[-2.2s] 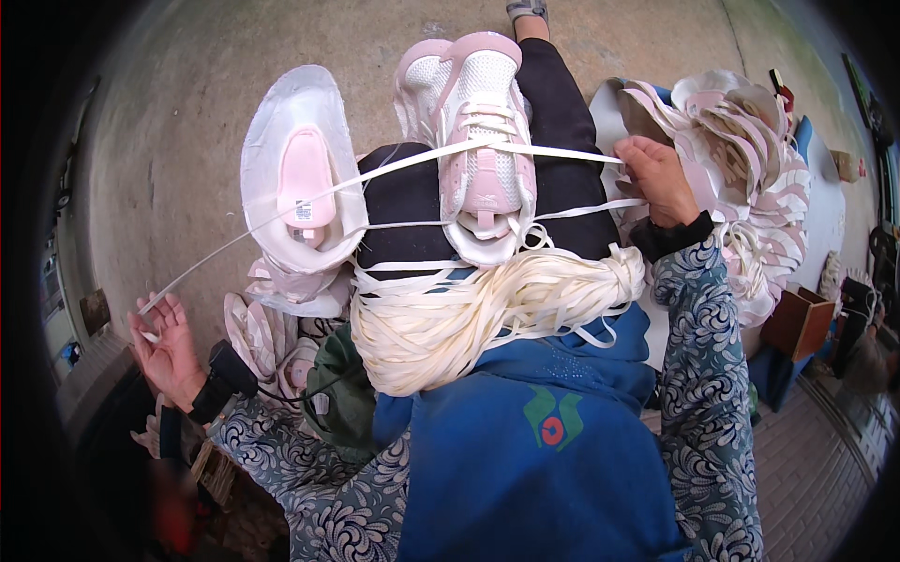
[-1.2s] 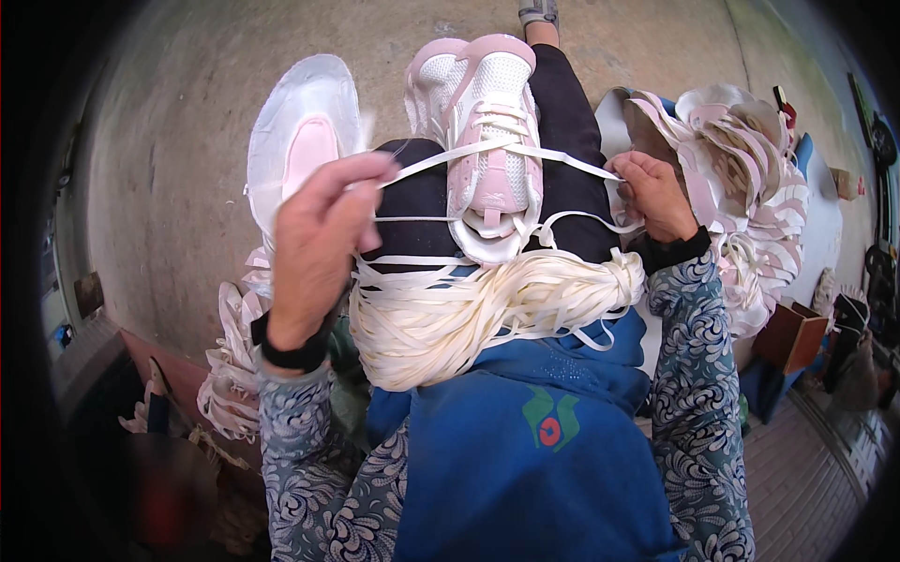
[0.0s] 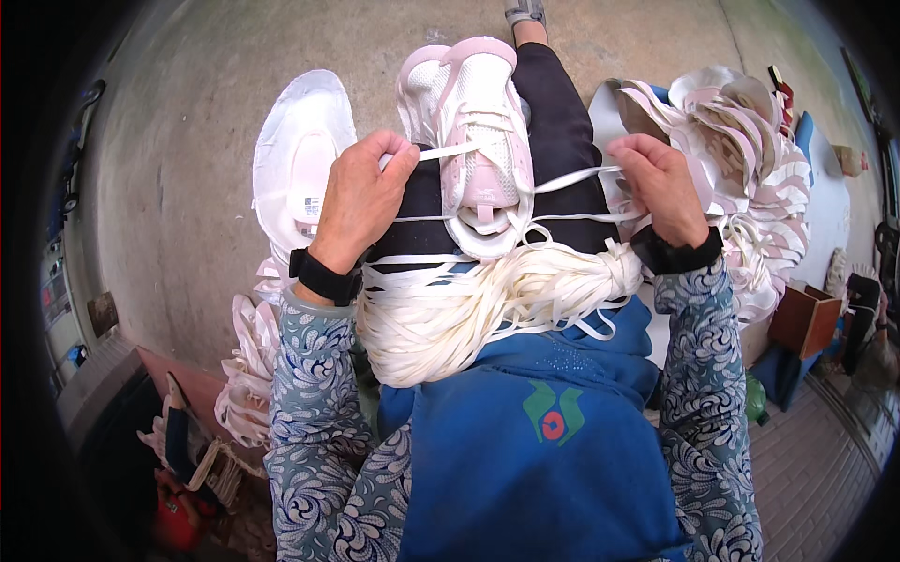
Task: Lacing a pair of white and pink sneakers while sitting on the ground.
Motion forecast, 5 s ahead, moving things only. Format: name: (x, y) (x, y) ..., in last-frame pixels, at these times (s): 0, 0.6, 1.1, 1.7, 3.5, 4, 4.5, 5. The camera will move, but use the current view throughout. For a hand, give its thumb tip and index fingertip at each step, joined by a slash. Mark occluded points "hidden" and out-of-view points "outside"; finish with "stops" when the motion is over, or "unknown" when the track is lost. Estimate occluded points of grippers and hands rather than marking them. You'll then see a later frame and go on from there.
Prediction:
left hand: (411, 151)/(402, 159) (373, 127)/(373, 103) (443, 105)/(439, 104) (456, 117)/(440, 132) (424, 143)/(426, 133) (426, 180)/(424, 187) (428, 162)/(430, 164) (428, 154)/(426, 150)
right hand: (612, 157)/(603, 163) (613, 180)/(597, 166) (580, 233)/(580, 224) (549, 161)/(555, 150) (596, 160)/(585, 150) (567, 197)/(565, 183) (557, 174)/(553, 166) (534, 167)/(535, 165)

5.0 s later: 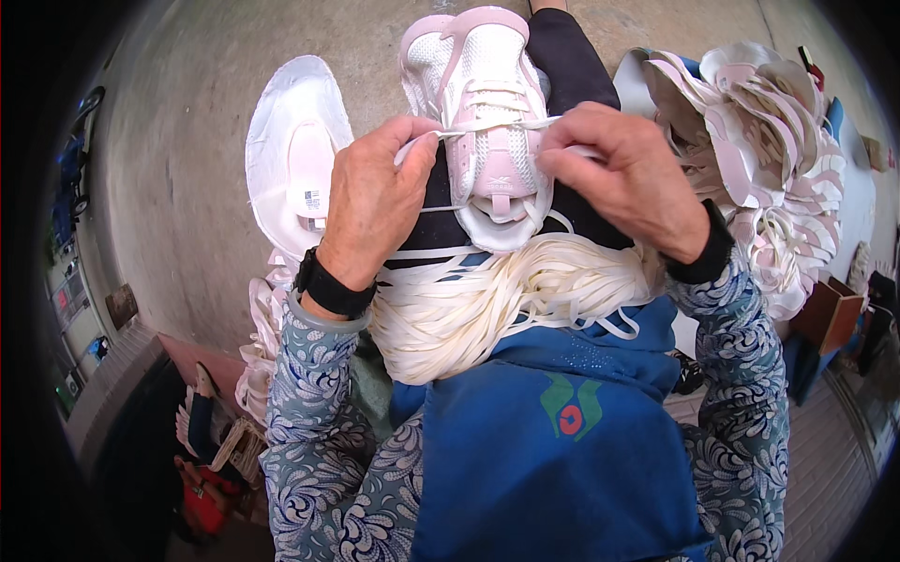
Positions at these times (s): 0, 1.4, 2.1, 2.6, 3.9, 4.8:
left hand: (434, 139)/(434, 133) (443, 127)/(437, 121) (451, 121)/(442, 119) (405, 115)/(405, 121) (468, 178)/(464, 189) (455, 178)/(451, 189)
right hand: (556, 154)/(557, 150) (549, 128)/(553, 122) (552, 123)/(556, 127) (566, 124)/(573, 130) (579, 189)/(592, 188) (588, 188)/(595, 184)

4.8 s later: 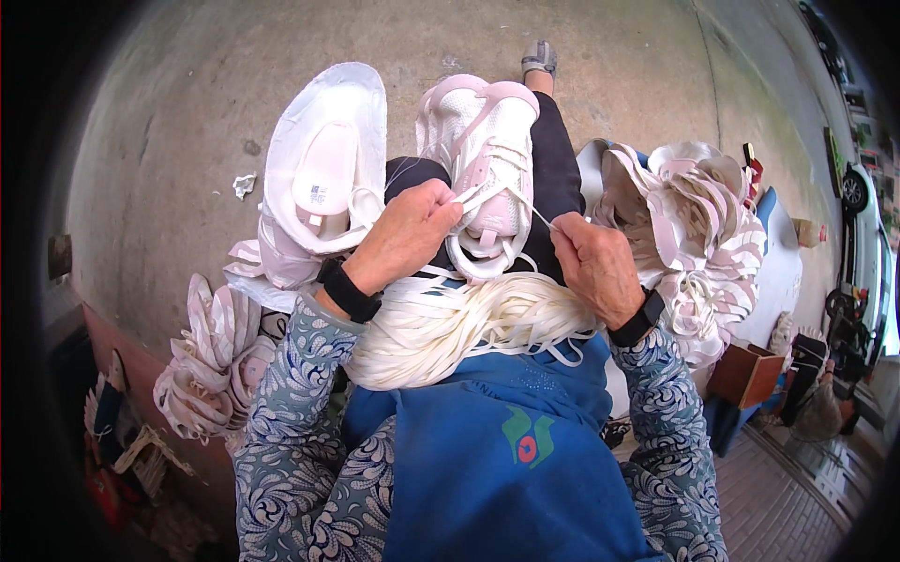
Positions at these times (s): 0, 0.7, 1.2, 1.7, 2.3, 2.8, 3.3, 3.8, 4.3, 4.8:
white flat shoelace: (498, 181) (499, 171) (492, 172) (494, 167) (501, 169) (497, 170) (496, 168) stops
left hand: (454, 209)/(443, 220) (441, 164)/(426, 174) (439, 167)/(423, 168) (431, 173)/(417, 176) (442, 180)/(434, 180) (450, 165)/(440, 167) (456, 160)/(443, 158) (473, 160)/(461, 153) (458, 191)/(465, 157) (457, 182)/(473, 158)
right hand: (556, 237)/(561, 235) (567, 222)/(572, 221) (563, 222)/(568, 225) (576, 208)/(578, 198) (549, 208)/(544, 197) (536, 187)/(538, 184) (535, 187)/(536, 187) (526, 180)/(535, 183) (527, 204)/(539, 193) (534, 201)/(535, 179)

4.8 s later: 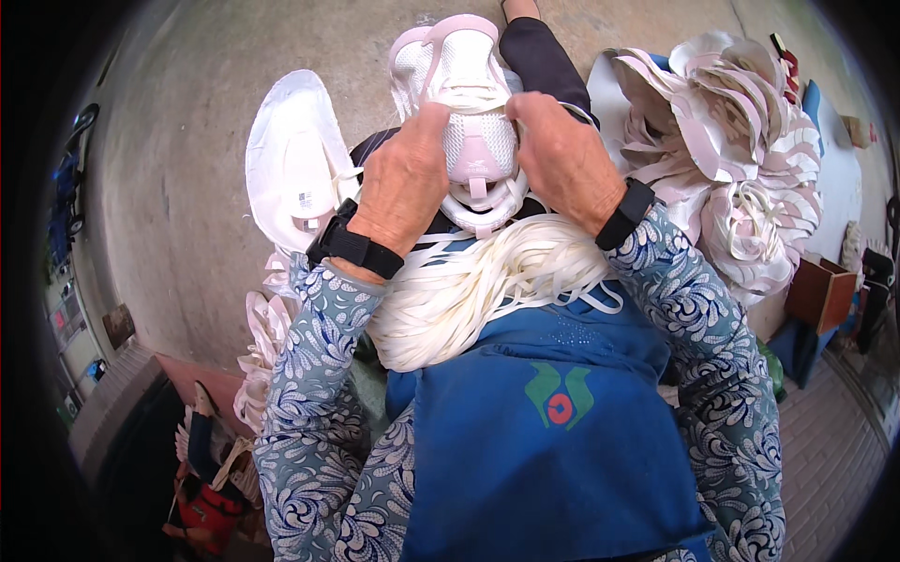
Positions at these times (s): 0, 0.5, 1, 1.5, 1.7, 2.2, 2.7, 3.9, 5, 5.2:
left hand: (433, 141)/(440, 111) (457, 138)/(459, 134) (463, 181)/(460, 166) (464, 178)/(469, 164) (471, 183)/(479, 166) (467, 162)/(479, 146) (444, 150)/(443, 139) (463, 144)/(464, 134) (462, 136)/(460, 126) (477, 147)/(478, 132)
right hand: (524, 136)/(516, 112) (511, 135)/(514, 128) (515, 141)/(516, 132) (517, 136)/(516, 129) (513, 145)/(514, 137) (496, 149)/(500, 139) (495, 132)/(501, 129) (552, 134)/(543, 137) (503, 147)/(506, 136) (519, 151)/(527, 145)

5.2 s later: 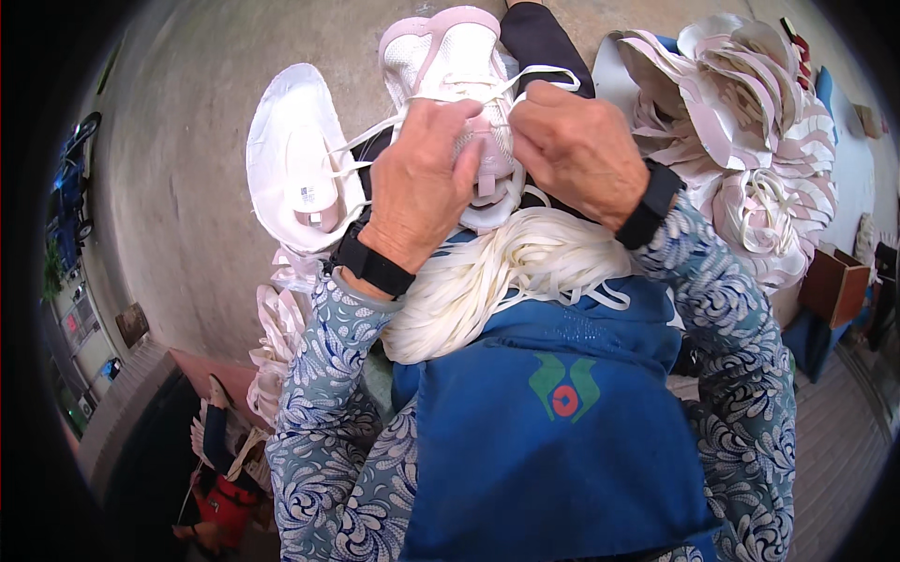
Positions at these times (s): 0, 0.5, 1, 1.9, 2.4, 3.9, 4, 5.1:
white flat shoelace: (474, 93) (481, 109) (475, 100) (481, 101) (477, 102) (464, 96) (464, 95) (470, 119)
left hand: (474, 137)/(475, 122) (658, 328)/(674, 317) (465, 168)/(475, 156) (460, 129)/(454, 121) (465, 130)/(458, 125) (465, 126)/(459, 119) (464, 125)/(458, 119) (404, 135)/(401, 146)
right hand: (519, 140)/(527, 134) (558, 116)/(556, 123) (542, 118)/(519, 117) (519, 115)/(512, 97) (510, 120)/(507, 106) (495, 120)/(492, 114) (492, 120)/(488, 113) (513, 135)/(506, 112)

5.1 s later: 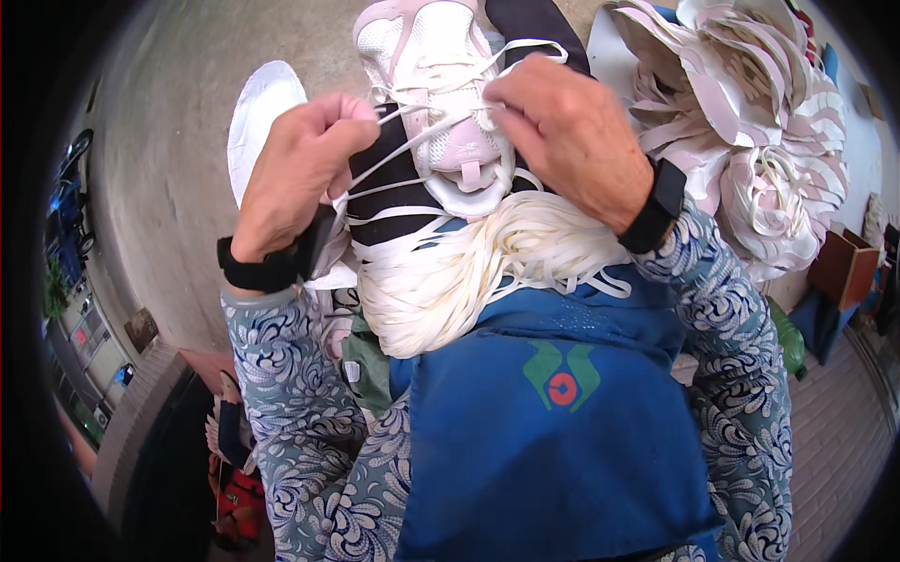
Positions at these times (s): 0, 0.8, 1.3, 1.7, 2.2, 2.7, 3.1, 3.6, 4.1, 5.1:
left hand: (380, 124)/(379, 136) (264, 96)/(262, 142) (90, 322)/(94, 335) (111, 297)/(133, 322) (434, 95)/(431, 85) (423, 89)/(420, 103) (415, 98)/(407, 109) (415, 95)/(399, 93) (414, 96)/(399, 91) (409, 111)/(416, 95)
right hand: (498, 115)/(488, 90) (401, 199)/(413, 190) (744, 90)/(725, 101) (604, 106)/(607, 108) (496, 104)/(507, 96) (493, 111)/(507, 99) (501, 104)/(514, 107) (504, 122)/(517, 108) (508, 116)/(515, 108) (499, 121)/(517, 113)

